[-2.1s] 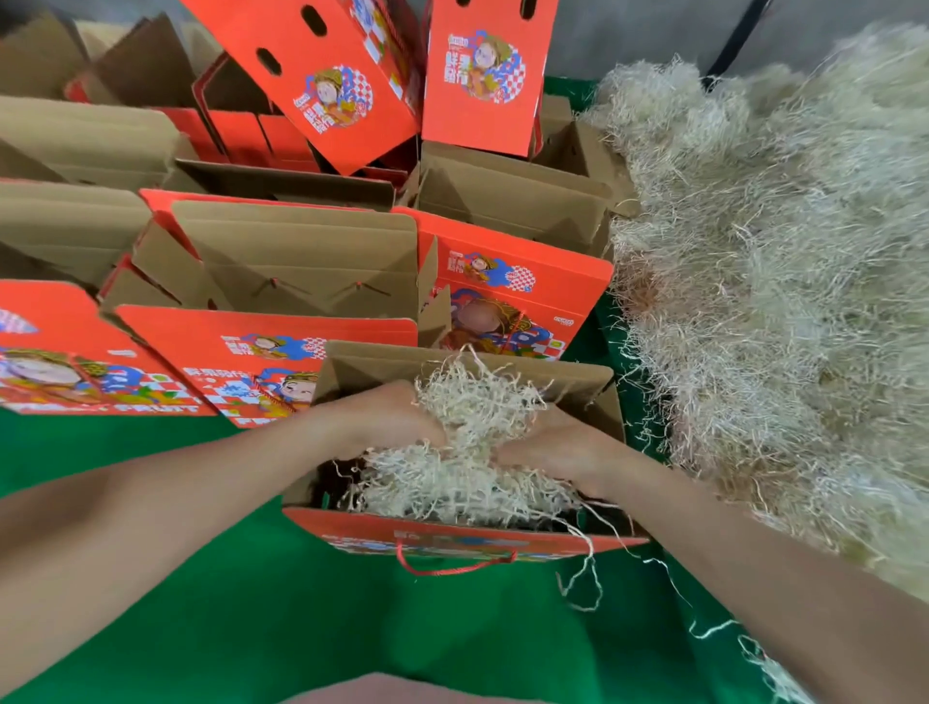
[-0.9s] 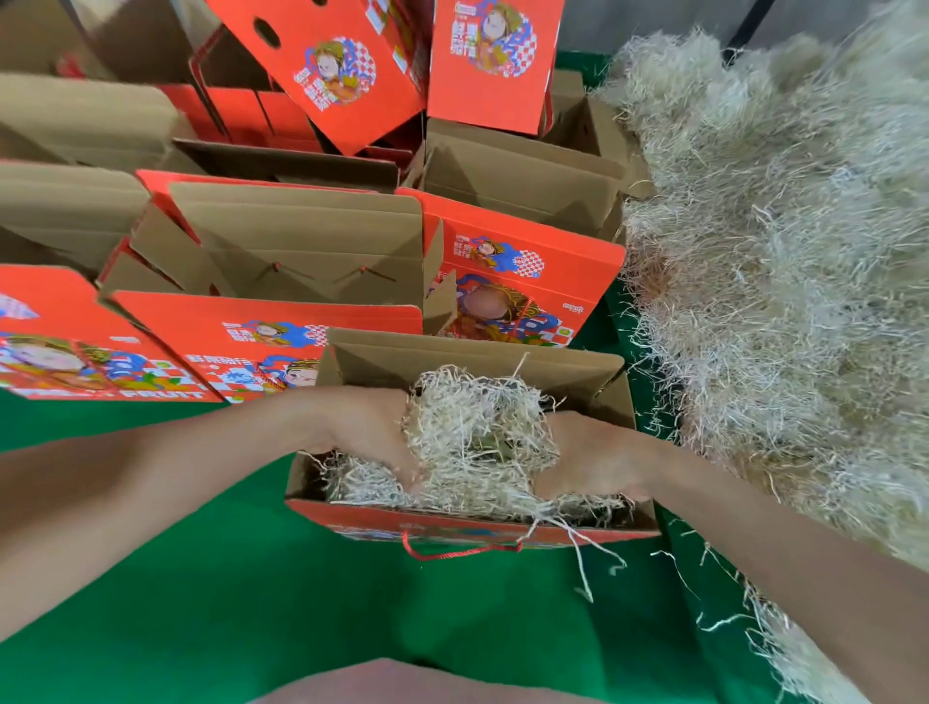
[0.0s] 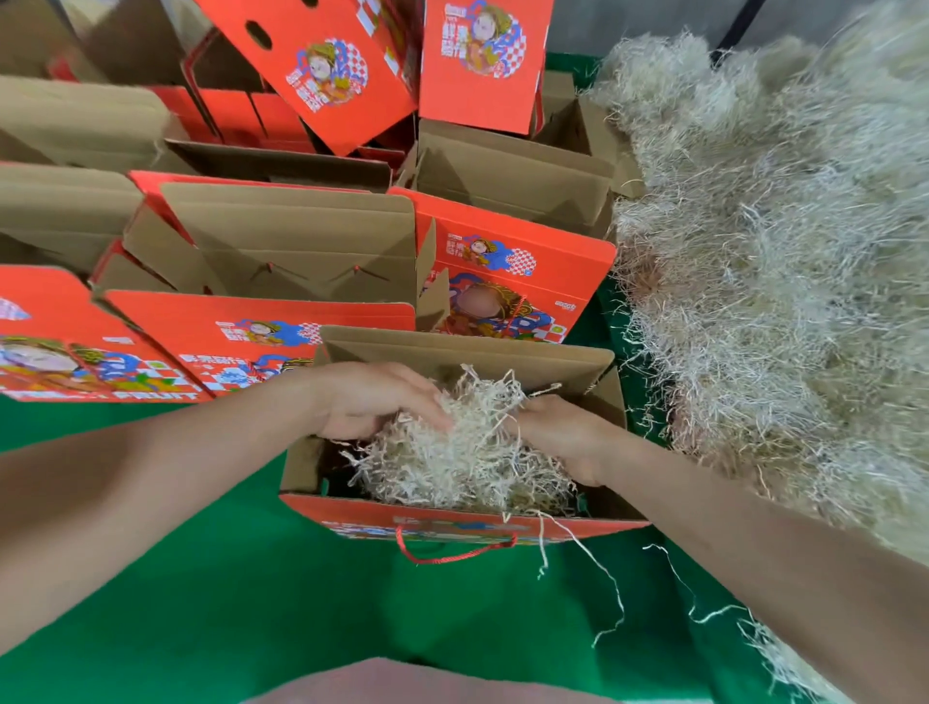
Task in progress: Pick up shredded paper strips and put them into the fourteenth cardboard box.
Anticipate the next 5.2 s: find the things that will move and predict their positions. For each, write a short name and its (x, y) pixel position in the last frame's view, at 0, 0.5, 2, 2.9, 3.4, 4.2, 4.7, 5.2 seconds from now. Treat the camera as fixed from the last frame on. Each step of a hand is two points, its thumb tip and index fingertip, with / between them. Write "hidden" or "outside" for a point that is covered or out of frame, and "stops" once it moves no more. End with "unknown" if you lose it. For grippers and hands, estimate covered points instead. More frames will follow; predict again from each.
bunch of shredded paper strips: (464, 453) (462, 443) (468, 441) (455, 440) (450, 454) (433, 459) stops
left hand: (461, 444)/(450, 410) (449, 384)/(420, 364) (459, 456)/(428, 414) (399, 430)/(393, 424) (387, 445)/(388, 448) (411, 456)/(403, 446) (460, 512)/(476, 513) (461, 510)/(480, 500)
right hand: (487, 429)/(485, 430) (454, 422)/(471, 412) (500, 454)/(517, 409) (504, 456)/(512, 426) (488, 466)/(505, 467) (494, 492)/(506, 495) (501, 506)/(517, 507) (511, 506)/(528, 504)

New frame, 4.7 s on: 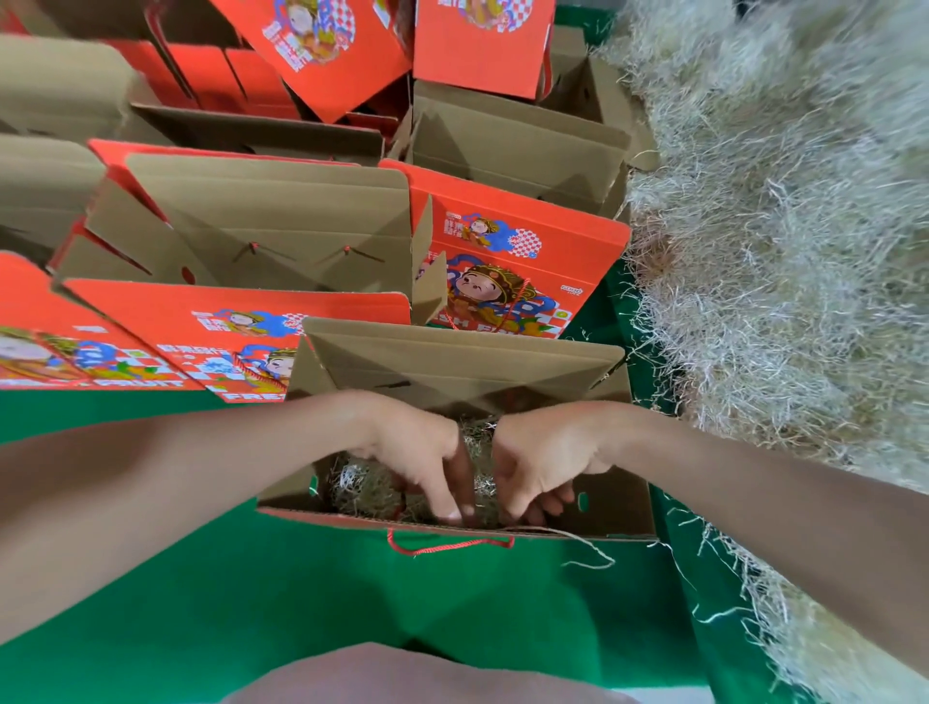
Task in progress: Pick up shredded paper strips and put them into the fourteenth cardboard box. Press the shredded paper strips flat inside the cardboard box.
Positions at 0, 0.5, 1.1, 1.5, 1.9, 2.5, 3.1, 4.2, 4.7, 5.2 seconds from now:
bunch of shredded paper strips: (421, 486) (421, 486) (421, 486) (427, 457) (435, 440) (438, 446) (441, 454) (448, 457) (444, 461) (439, 467)
left hand: (457, 517)/(475, 517) (459, 517)/(479, 506) (361, 416)/(359, 420) (381, 460)/(371, 465) (372, 453)/(366, 444) (342, 496)/(358, 474) (347, 503)/(363, 488) (373, 499)/(418, 493) (379, 479)/(380, 475) (393, 462)/(410, 438)
right hand: (501, 511)/(518, 515) (512, 514)/(530, 513) (500, 442)/(496, 437) (468, 493)/(451, 479) (495, 487)/(475, 486) (505, 507)/(476, 502) (529, 503)/(517, 495) (499, 498)/(455, 499) (509, 470)/(477, 444) (517, 498)/(485, 491)

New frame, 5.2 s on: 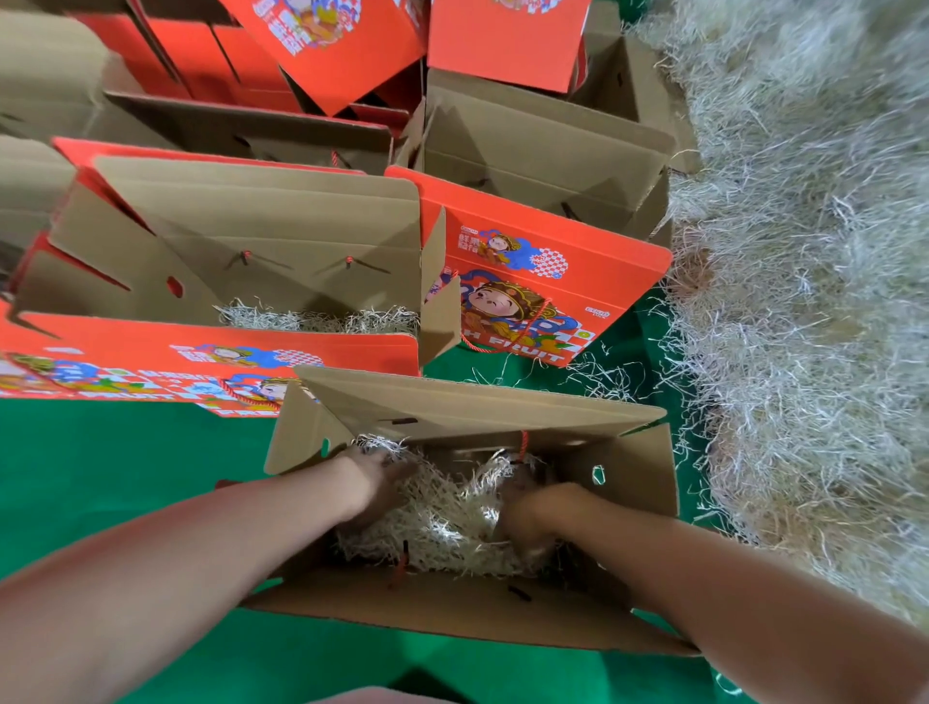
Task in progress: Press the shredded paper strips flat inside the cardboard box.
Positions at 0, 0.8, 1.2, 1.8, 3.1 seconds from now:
bunch of shredded paper strips: (446, 512) (457, 508) (450, 561) stops
red cardboard fruit box with rope handle: (472, 508) (472, 508) (472, 508) (462, 556) (499, 517)
left hand: (396, 491)/(414, 462) (345, 536)/(357, 520) (428, 454)/(404, 463) (325, 423)/(287, 473) (323, 439)/(334, 423)
right hand: (528, 537)/(493, 523) (544, 553)/(538, 543) (509, 483)/(481, 456) (574, 452)/(592, 377) (607, 554)/(603, 535)

